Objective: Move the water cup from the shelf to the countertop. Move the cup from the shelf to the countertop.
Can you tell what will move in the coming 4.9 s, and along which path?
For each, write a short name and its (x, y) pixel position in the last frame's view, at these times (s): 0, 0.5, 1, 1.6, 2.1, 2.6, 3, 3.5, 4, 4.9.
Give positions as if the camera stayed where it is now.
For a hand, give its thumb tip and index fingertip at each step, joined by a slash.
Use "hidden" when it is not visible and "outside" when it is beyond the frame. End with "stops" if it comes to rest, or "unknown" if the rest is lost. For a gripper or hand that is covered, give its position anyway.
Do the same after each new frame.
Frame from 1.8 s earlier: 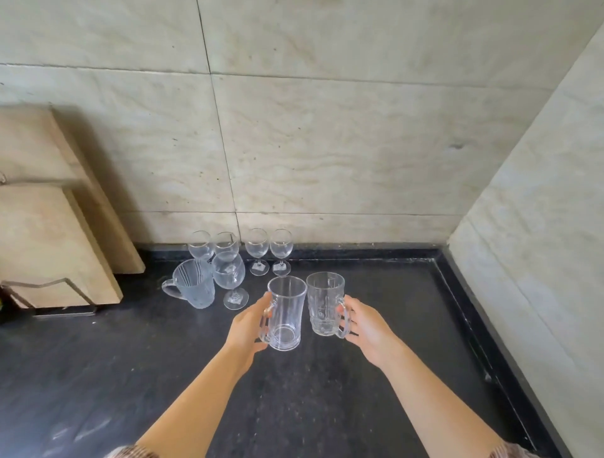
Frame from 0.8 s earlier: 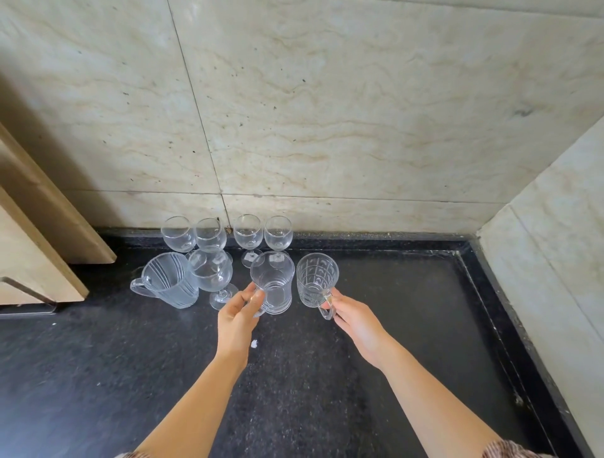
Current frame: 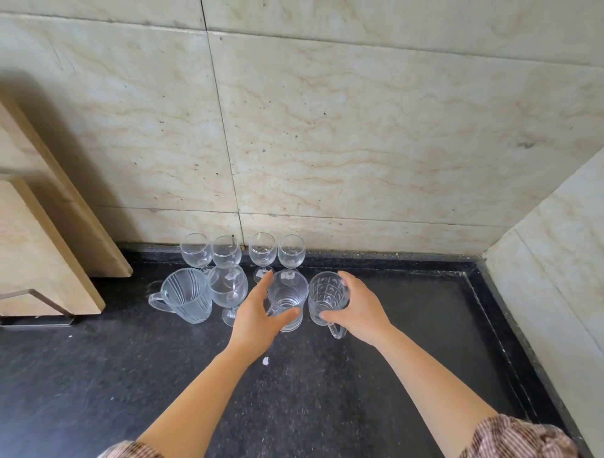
left hand: (300, 308)/(271, 267) (296, 305)/(262, 273) (290, 302)/(257, 274) (285, 306)/(268, 283) (152, 373)/(122, 354) unknown
right hand: (318, 314)/(338, 270) (314, 318)/(331, 270) (304, 310)/(327, 283) (306, 315)/(327, 279) (196, 343)/(206, 303) unknown

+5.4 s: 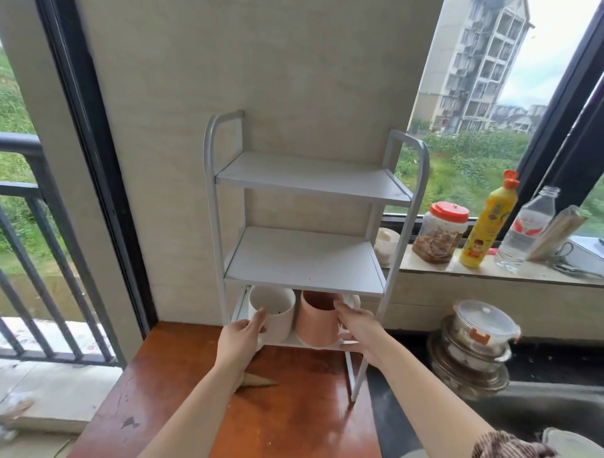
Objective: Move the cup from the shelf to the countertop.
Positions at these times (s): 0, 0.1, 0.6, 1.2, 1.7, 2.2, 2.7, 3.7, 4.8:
white ceramic mug: (271, 313) (272, 314) (280, 339) (416, 444) outside hidden hidden hidden hidden
pink ceramic mug: (318, 317) (319, 318) (329, 338) outside hidden hidden hidden hidden hidden
left hand: (264, 306)/(267, 329) (264, 306)/(265, 328) (263, 319)/(259, 342) (386, 408)/(376, 424) outside unknown
right hand: (335, 300)/(336, 314) (335, 302)/(333, 315) (342, 325)/(345, 341) (511, 449)/outside unknown

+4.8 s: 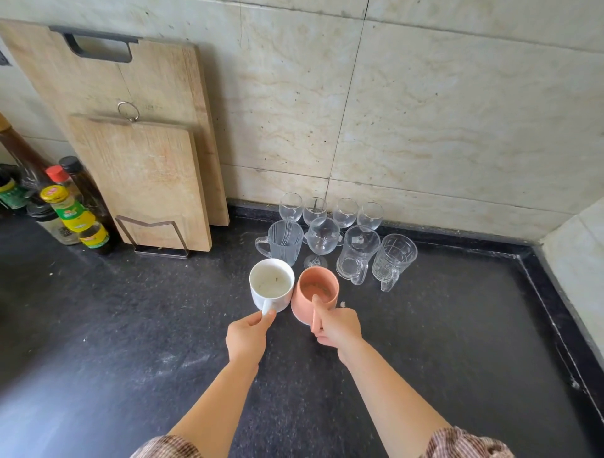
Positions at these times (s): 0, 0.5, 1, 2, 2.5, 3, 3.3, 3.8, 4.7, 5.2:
left hand: (271, 308)/(268, 309) (269, 309)/(272, 315) (195, 346)/(197, 337) unknown
right hand: (314, 295)/(324, 314) (315, 293)/(325, 309) (258, 336)/(267, 335) unknown

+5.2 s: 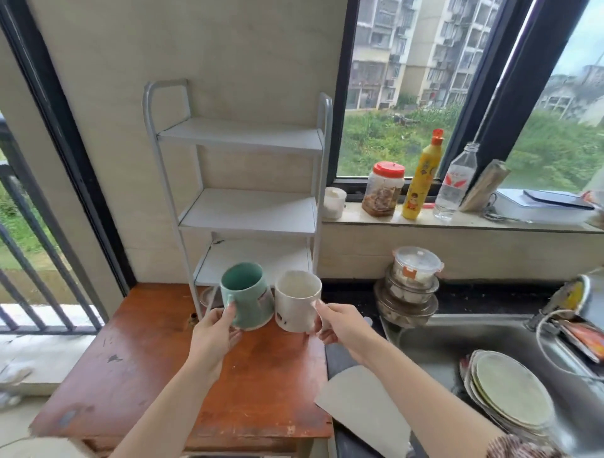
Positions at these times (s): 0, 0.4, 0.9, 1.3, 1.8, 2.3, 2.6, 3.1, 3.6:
mint green ceramic mug: (247, 296) (395, 404) outside outside hidden hidden hidden hidden hidden
cream mug with small print: (297, 301) (479, 432) outside hidden hidden hidden hidden hidden hidden
left hand: (234, 304)/(236, 310) (380, 411)/(381, 428) outside outside unknown
right hand: (314, 298)/(321, 325) (511, 446)/outside outside unknown

